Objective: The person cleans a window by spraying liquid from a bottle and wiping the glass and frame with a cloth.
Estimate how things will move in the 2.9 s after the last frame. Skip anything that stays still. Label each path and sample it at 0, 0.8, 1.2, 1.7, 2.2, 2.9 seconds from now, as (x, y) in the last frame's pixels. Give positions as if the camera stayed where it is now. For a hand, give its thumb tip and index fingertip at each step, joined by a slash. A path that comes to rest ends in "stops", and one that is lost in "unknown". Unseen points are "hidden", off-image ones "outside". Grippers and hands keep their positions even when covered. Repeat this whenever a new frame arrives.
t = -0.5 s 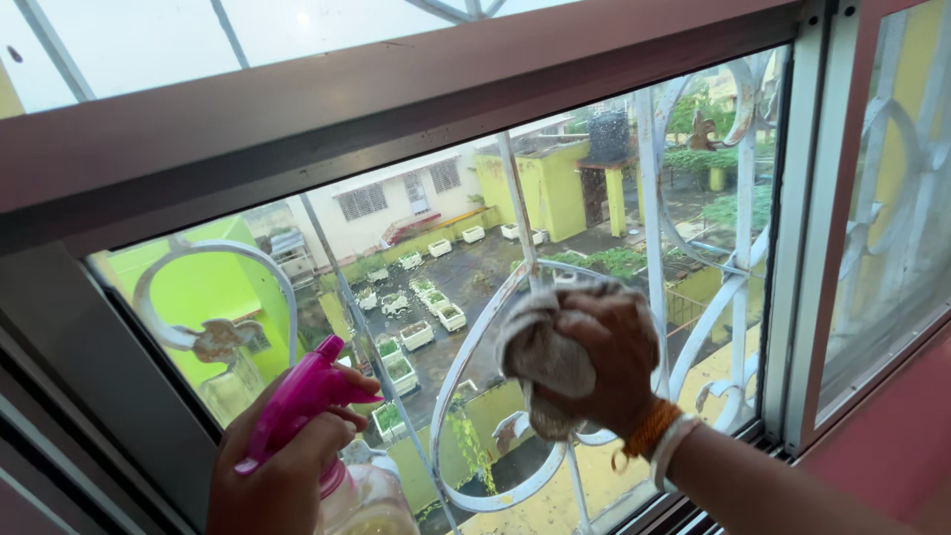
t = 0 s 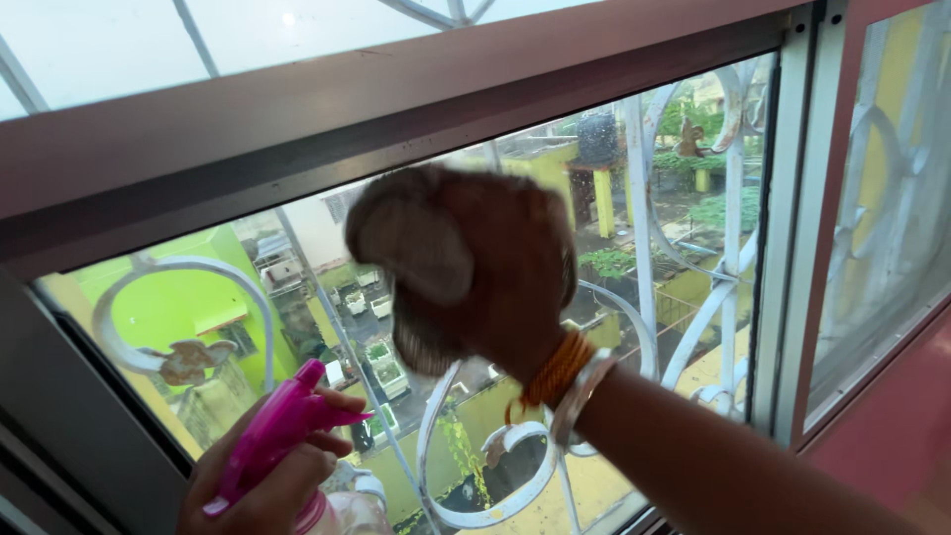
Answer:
spray bottle with pink trigger head: (300, 468) (304, 473) (309, 471) (318, 468) (338, 430) (341, 405)
grey cleaning cloth: (438, 260) (501, 345) (536, 200) (544, 350) (552, 370) (498, 416)
left hand: (313, 462)/(317, 386) (317, 464)/(320, 390) (320, 465)/(326, 394) (338, 487)/(353, 425) (354, 390)/(372, 352) (355, 369)/(374, 344)
right hand: (401, 304)/(425, 222) (461, 360)/(493, 301) (502, 247)/(534, 181) (521, 368)/(539, 321) (523, 385)/(549, 336) (475, 435)/(480, 391)

